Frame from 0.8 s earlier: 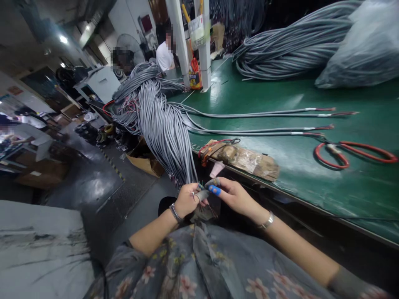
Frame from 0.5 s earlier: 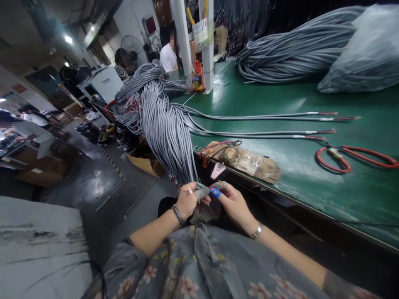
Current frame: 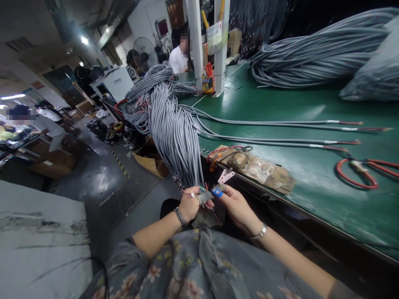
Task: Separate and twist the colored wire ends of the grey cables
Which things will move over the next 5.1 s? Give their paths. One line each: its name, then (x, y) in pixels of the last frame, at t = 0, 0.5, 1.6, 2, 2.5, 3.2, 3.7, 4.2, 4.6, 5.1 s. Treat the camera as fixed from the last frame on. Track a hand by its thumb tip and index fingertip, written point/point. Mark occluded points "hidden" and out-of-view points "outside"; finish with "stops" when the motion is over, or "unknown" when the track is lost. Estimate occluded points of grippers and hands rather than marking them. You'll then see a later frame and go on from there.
grey cable with colored wire ends: (204, 194) (203, 195) (210, 190) (212, 188) (212, 189) (211, 188) (212, 189) (209, 189) (211, 187) (211, 194)
left hand: (215, 191)/(210, 199) (214, 195)/(210, 200) (221, 189)/(215, 195) (224, 188)/(217, 195) (225, 191)/(216, 196) (223, 188)/(217, 194) (225, 188)/(217, 194) (220, 188)/(214, 196) (222, 187)/(214, 194) (221, 195)/(214, 201)
right hand: (213, 189)/(215, 195) (205, 191)/(210, 192) (231, 172)/(219, 179) (227, 171)/(219, 174) (234, 169)/(219, 176) (230, 172)/(223, 177) (233, 170)/(219, 173) (229, 172)/(221, 175) (230, 171)/(220, 177) (226, 181)/(217, 188)

